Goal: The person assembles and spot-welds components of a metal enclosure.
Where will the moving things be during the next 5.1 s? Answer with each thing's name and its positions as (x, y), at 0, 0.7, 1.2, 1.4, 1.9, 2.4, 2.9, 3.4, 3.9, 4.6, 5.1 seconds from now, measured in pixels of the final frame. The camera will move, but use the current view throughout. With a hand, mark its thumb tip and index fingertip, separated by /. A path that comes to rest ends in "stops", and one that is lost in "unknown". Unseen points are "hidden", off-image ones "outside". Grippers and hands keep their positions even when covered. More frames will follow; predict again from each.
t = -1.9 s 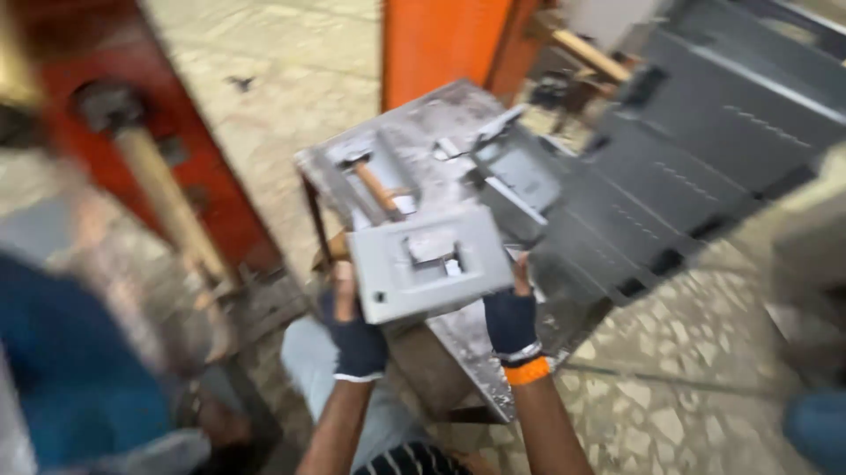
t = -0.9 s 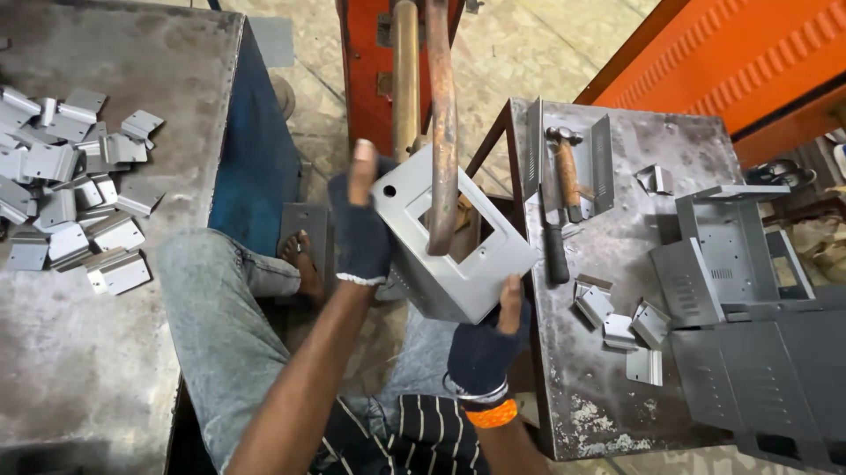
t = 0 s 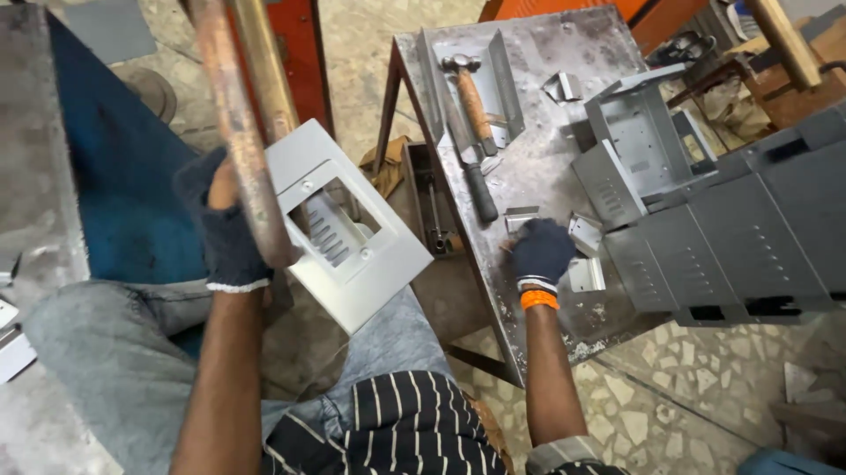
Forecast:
grey sheet-metal enclosure with window: (341, 227) (343, 232) (350, 249) (358, 251) (353, 243) (349, 241) (362, 243) (368, 241) (369, 244) (358, 251) (367, 234)
small bent metal bracket: hidden (352, 241) (334, 259) (326, 245) (323, 236) (319, 234) (341, 244) (348, 240) (353, 243) (334, 249) (354, 236)
left hand: (297, 156)/(310, 166) (252, 161)/(266, 182) (277, 170)/(287, 185) (287, 198)/(296, 198) (281, 196)/(285, 195) (278, 201)/(280, 193) (281, 187)/(297, 185) (284, 189)/(293, 179) (264, 184)/(285, 190) (260, 190)/(283, 194) (262, 190)/(276, 206)
right hand: (513, 237)/(526, 228) (381, 214)/(366, 213) (333, 240)/(323, 217) (325, 252)/(315, 216) (321, 254)/(309, 233) (316, 237)/(304, 217) (357, 209)/(346, 201) (387, 205)/(373, 200) (383, 215)/(368, 213) (352, 222)/(330, 226) (379, 213)/(352, 217)

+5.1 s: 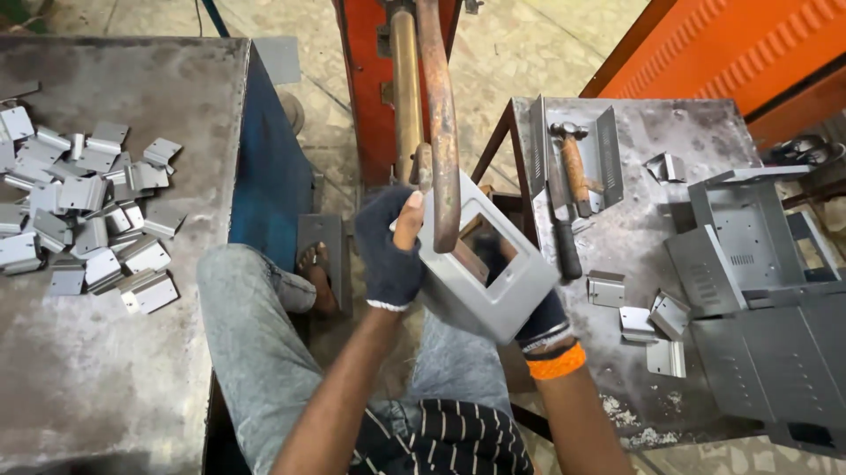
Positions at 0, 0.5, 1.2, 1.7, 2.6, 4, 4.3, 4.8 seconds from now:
grey sheet-metal enclosure with window: (482, 257) (468, 227) (421, 217) (426, 216) (432, 220) (442, 363) outside outside
small bent metal bracket: (469, 257) hidden hidden hidden hidden (427, 374) outside outside
left hand: (418, 202)/(420, 217) (393, 223)/(395, 213) (362, 212)/(315, 174) (437, 278)/(422, 245) (436, 280)/(429, 240) (330, 331)/(359, 348) outside outside
right hand: (494, 243)/(465, 242) (522, 224)/(509, 209) (480, 213)/(460, 195) (478, 214)/(455, 214) (488, 211)/(461, 204) (500, 334)/(496, 331) (151, 456)/(156, 429) outside

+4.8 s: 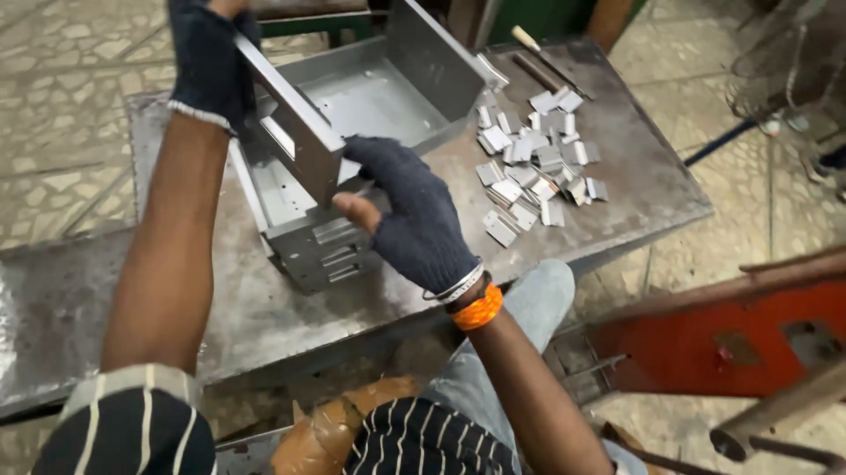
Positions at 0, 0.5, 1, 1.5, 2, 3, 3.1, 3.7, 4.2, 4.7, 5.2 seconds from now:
grey sheet-metal enclosure with window: (364, 106) (311, 133) (318, 144) (321, 148) (335, 154) hidden hidden hidden hidden hidden hidden
small bent metal bracket: (383, 221) (248, 139) (260, 153) (259, 157) hidden hidden hidden hidden hidden hidden hidden
left hand: outside/(231, 16) (203, 32)/(218, 80) (221, 150)/(250, 140) (233, 154)/(255, 146) (280, 55)/(253, 25) outside outside outside outside outside outside
right hand: (340, 198)/(357, 150) (408, 105)/(412, 98) (426, 131)/(415, 164) (428, 128)/(406, 160) (471, 135)/(449, 132) outside outside outside outside outside outside

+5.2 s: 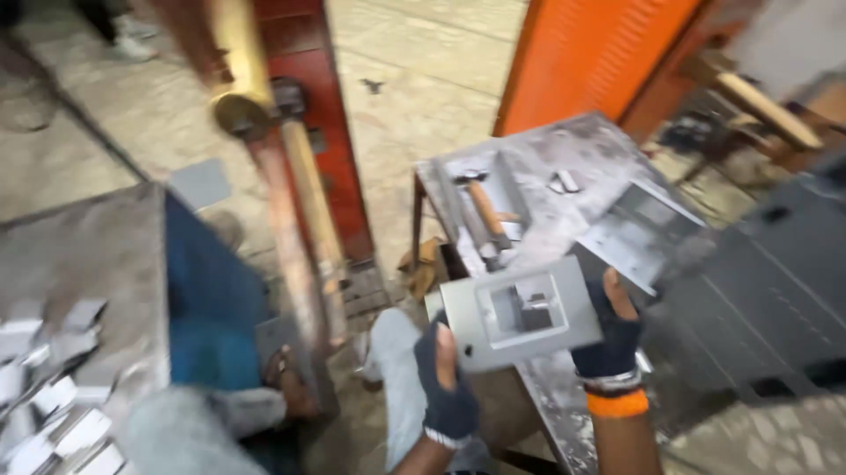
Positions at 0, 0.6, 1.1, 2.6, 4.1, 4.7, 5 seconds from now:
grey sheet-metal enclosure with window: (518, 314) (266, 351) (328, 314) (367, 335) (324, 328) (342, 310) (363, 321)
small bent metal bracket: hidden hidden hidden (376, 310) (374, 315) (365, 325) (362, 334)
left hand: (442, 335)/(461, 315) (226, 278)/(271, 302) (298, 274)/(308, 268) (302, 275)/(312, 270) (284, 255)/(290, 275) (320, 283)/(328, 294) (325, 293)/(330, 290)
right hand: (614, 266)/(572, 266) (433, 314)/(428, 346) (456, 344)/(442, 342) (402, 316)/(395, 311) (397, 327)/(381, 321) (363, 347)/(354, 337) (364, 354)/(357, 348)

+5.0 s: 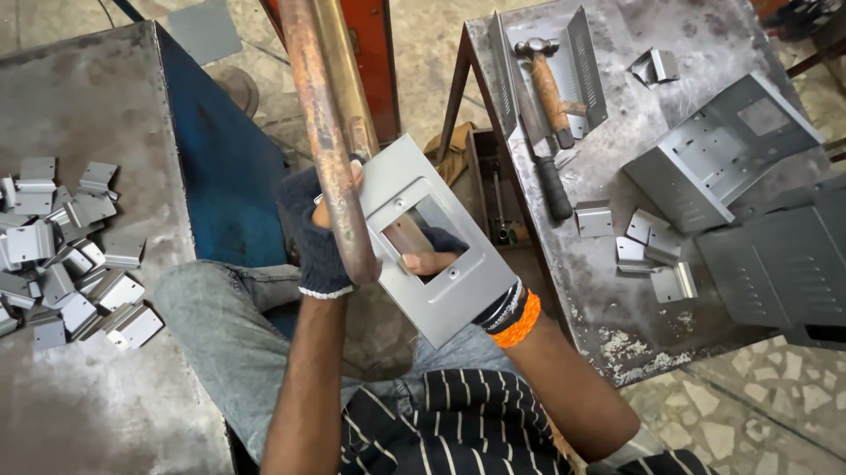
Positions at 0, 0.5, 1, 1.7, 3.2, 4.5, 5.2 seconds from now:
grey sheet-metal enclosure with window: (430, 241) (434, 247) (433, 252) (430, 251) (309, 235) (334, 233) (346, 239)
left hand: (360, 183)/(366, 178) (356, 184)/(362, 190) (363, 183)/(364, 202) (355, 192)/(362, 204) (374, 287)/(350, 254) (365, 285)/(327, 254) (373, 289)/(337, 259)
right hand: (410, 263)/(400, 253) (407, 266)/(394, 258) (412, 269)/(401, 259) (415, 273)/(406, 260) (412, 192)/(394, 193) (433, 180)/(412, 173) (453, 190)/(445, 196)

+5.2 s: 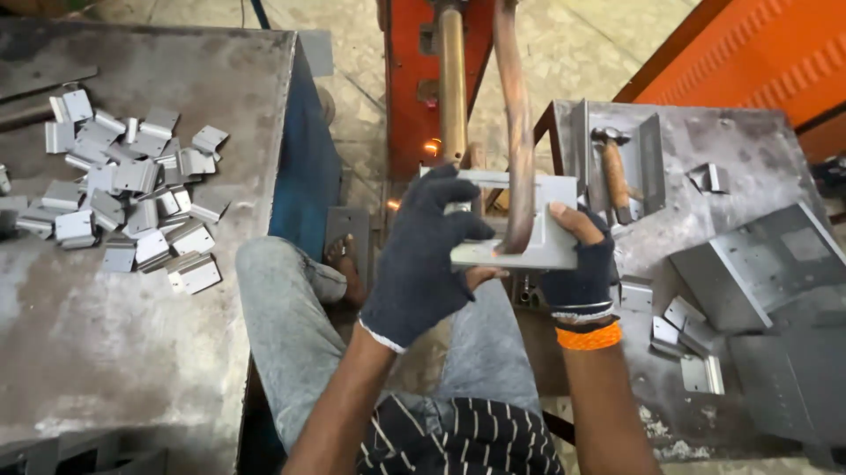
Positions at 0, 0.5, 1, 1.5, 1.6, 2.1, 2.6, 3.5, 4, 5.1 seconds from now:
grey sheet-metal enclosure with window: (500, 219) (512, 377) outside outside outside outside outside hidden hidden hidden
grey sheet-metal enclosure with window: (756, 267) (756, 267) (756, 267) (756, 267) (756, 267) (756, 267) (756, 267) (756, 267) (774, 264) (626, 244)
small bent metal bracket: hidden (505, 371) outside outside outside outside outside hidden hidden hidden
left hand: (500, 268)/(487, 233) (433, 301)/(445, 311) outside outside outside outside outside (658, 296)/(655, 276) (688, 270)/(681, 254) (593, 218)/(611, 214)
right hand: (558, 217)/(546, 221) (586, 372)/(571, 354) outside/(69, 469) outside outside outside (12, 473)/outside (643, 288)/(642, 277) (742, 286)/(761, 269) (812, 331)/(751, 291)

